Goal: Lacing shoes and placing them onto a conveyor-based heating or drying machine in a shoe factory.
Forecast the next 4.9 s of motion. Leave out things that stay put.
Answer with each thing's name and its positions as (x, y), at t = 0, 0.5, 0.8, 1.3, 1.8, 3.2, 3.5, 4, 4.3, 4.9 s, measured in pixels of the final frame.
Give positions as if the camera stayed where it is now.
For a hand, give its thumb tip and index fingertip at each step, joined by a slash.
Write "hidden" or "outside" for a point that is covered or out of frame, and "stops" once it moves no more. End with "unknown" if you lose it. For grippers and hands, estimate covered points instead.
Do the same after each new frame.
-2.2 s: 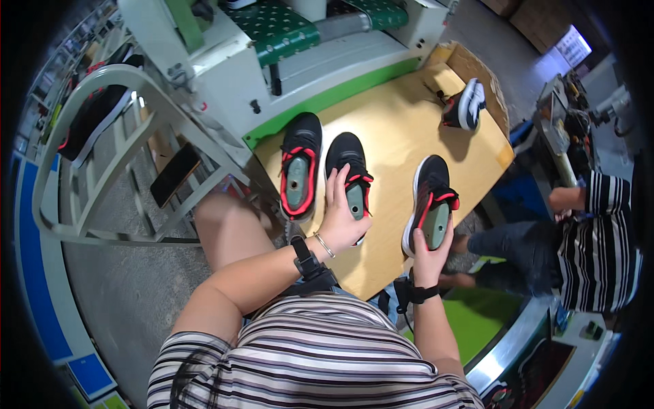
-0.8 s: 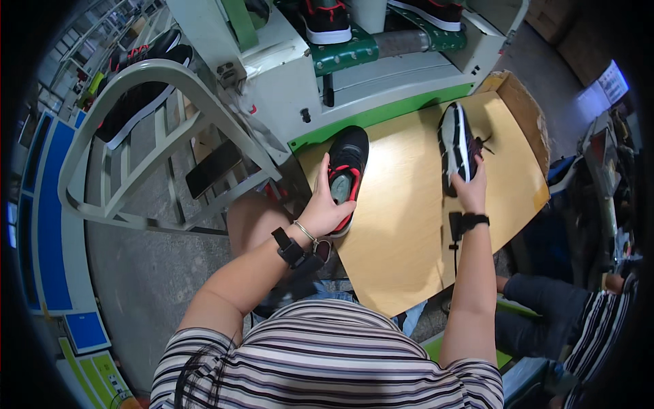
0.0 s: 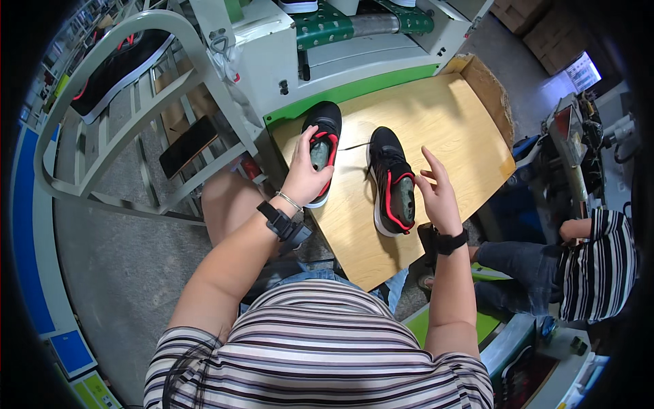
black sneaker with red trim: (321, 148) (324, 147) (324, 149) (325, 149) (324, 149) outside outside stops
black sneaker with red trim: (391, 182) (394, 187) (393, 182) (395, 180) (394, 179) outside outside stops
black sneaker with red trim: hidden hidden hidden (408, 91) (408, 91) (408, 91) (413, 92) (321, 175) (317, 189) (324, 192)
left hand: (331, 166)/(315, 127) (333, 166)/(318, 126) (333, 167)/(317, 128) (334, 168)/(318, 127) (334, 168)/(317, 127) outside (371, 89)/(336, 30) (321, 148)/(316, 125) (323, 156)/(325, 161) (337, 150)/(323, 148)
right hand: (419, 176)/(421, 153) (380, 156)/(378, 148) (421, 191)/(416, 184) (415, 171)/(419, 168) (414, 185)/(417, 177) (405, 4)/outside (398, 80)/(431, 76) (327, 217)/(308, 187) (322, 214)/(327, 184) (321, 216)/(341, 185)

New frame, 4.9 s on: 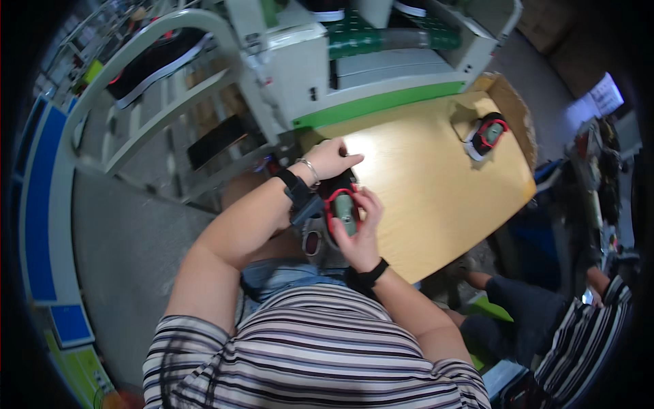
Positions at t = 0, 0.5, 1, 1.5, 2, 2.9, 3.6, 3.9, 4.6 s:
black sneaker with red trim: (340, 198) (335, 194) (328, 197) (331, 183) stops
black sneaker with red trim: (486, 136) (486, 136) (477, 122) (424, 185) (395, 224) (451, 263) (413, 246) (409, 242) (414, 234)
left hand: (357, 159)/(343, 156) (334, 220)/(340, 209) (329, 197)/(311, 164) (329, 202)/(327, 154) (383, 232)/(376, 226) (375, 222)/(373, 221) (373, 186)/(385, 186) (372, 188)/(375, 184) (389, 226)/(388, 225)
right hand: (336, 220)/(357, 193) (351, 225)/(375, 199) (466, 114)/(497, 114) (410, 220)/(438, 201) (372, 271)/(410, 232) (396, 245)/(395, 241) (384, 191)/(381, 189) (378, 201)/(386, 205) (394, 228)/(394, 231)

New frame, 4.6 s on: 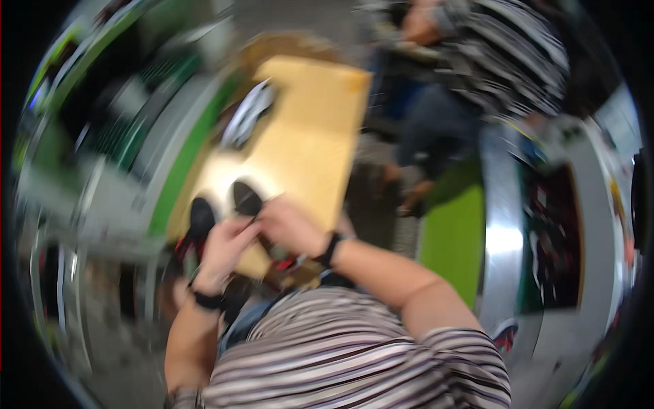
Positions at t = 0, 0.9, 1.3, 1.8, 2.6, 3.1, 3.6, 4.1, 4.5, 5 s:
black sneaker with red trim: (194, 235) (194, 235) (194, 235) (194, 235) (194, 235) (194, 235) (194, 235) (194, 235) (194, 235) (206, 245)
black sneaker with red trim: (261, 220) (255, 216) (255, 216) (252, 226) (252, 226) (252, 226) (209, 209) (95, 134) (92, 134) (103, 145)
black sneaker with red trim: (248, 115) (238, 109) (289, 129) (299, 163) (289, 196) (292, 195) (294, 170) (140, 59) (143, 61) hidden
black sneaker with red trim: hidden hidden hidden (256, 87) (256, 87) (256, 87) (256, 87) (256, 87) (265, 82) (247, 216)
left hand: (258, 229)/(261, 228) (290, 248)/(285, 223) (284, 250)/(280, 224) (271, 243)/(234, 214) (249, 255)/(222, 233) (264, 250)/(234, 223) (198, 204)/(201, 182) (102, 119)/(71, 134) (99, 112)/(70, 134) (220, 277)/(188, 248)
right hand: (262, 226)/(267, 227) (228, 155)/(217, 130) (308, 163)/(315, 127) (312, 190)/(327, 149) (325, 186)/(326, 169) (316, 177)/(312, 169) (314, 185)/(324, 152) (160, 70)/(156, 42) (254, 109)/(245, 84) (269, 255)/(252, 210)

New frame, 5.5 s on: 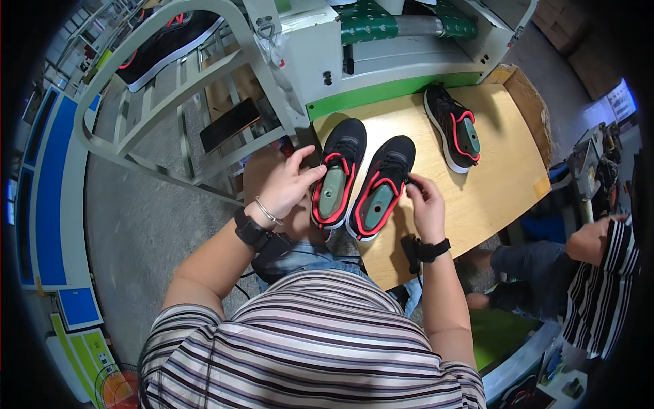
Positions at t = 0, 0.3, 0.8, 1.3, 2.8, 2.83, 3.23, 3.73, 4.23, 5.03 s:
black sneaker with red trim: (337, 174) (338, 173) (336, 169) (336, 169) (336, 169) (336, 169) (336, 169) (336, 169) (363, 177) (369, 183)
black sneaker with red trim: (380, 188) (380, 187) (387, 174) (385, 175) (391, 173) (390, 160) outside outside hidden hidden
black sneaker with red trim: (453, 128) (453, 128) (453, 128) (432, 193) (449, 202) (455, 194) outside outside stops
black sneaker with red trim: hidden hidden hidden hidden (501, 142) (501, 142) (498, 141) (495, 140) (422, 204) (412, 206)
left hand: (323, 168)/(313, 149) (324, 174)/(318, 149) (400, 205)/(395, 154) (391, 204)/(401, 170) (389, 169)/(383, 135) (390, 154)/(387, 121) outside (346, 169)/(330, 112) (371, 206)/(352, 157) (378, 212)/(357, 164)
right hand: (411, 187)/(414, 171) (385, 199)/(390, 197) (415, 164)/(411, 154) (428, 219)/(454, 203) (448, 225)/(467, 207) (458, 215)/(475, 196) (470, 15)/(486, 8) (479, 171)/(503, 141) (418, 223)/(443, 206) (429, 209)/(432, 210)

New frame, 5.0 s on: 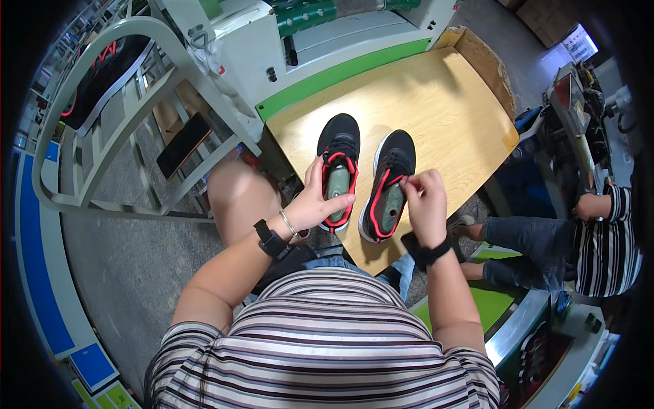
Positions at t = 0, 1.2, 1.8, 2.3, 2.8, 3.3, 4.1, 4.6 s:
black sneaker with red trim: (337, 172) outside outside outside stops
black sneaker with red trim: (387, 186) outside outside stops
black sneaker with red trim: hidden (434, 52) (438, 87) (355, 206) (349, 205) (373, 214) stops
left hand: (353, 199)/(321, 155) outside outside (352, 200)/(377, 182) (311, 170)/(315, 186) (362, 224)/(362, 240) (368, 192)/(382, 183) (364, 204)/(368, 197)
right hand: (405, 186)/(408, 185) outside (430, 83)/(462, 63) (364, 245)/(388, 198) (370, 195)/(366, 201) (373, 195)/(368, 211) (382, 190)/(376, 188) (373, 211)/(382, 206)

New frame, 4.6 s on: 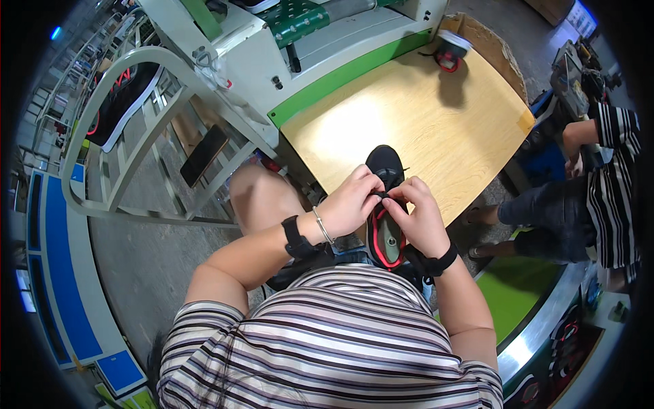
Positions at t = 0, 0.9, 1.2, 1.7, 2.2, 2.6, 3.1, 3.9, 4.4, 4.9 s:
black sneaker with red trim: (386, 208) (386, 208) (384, 208) (335, 165) stops
black sneaker with red trim: (450, 51) (450, 51) (450, 51) (426, 57) (406, 140) (379, 173) (376, 174) (387, 177) stops
left hand: (375, 199)/(379, 191) (394, 242)/(394, 181) (401, 229)/(404, 210) (352, 180)/(346, 142) (333, 163)/(326, 145) (363, 179)/(319, 140) (317, 183)/(302, 159) (313, 185)/(307, 170) (334, 179)/(332, 175) (332, 150)/(320, 136)
right hand: (384, 204)/(392, 199) (426, 239)/(433, 239) (428, 222)/(428, 203) (401, 63)/(441, 67) (418, 184)/(450, 148) (404, 207)/(416, 181) (409, 193)/(403, 179) (407, 151)/(413, 145) (411, 190)/(414, 177) (419, 202)/(420, 196)

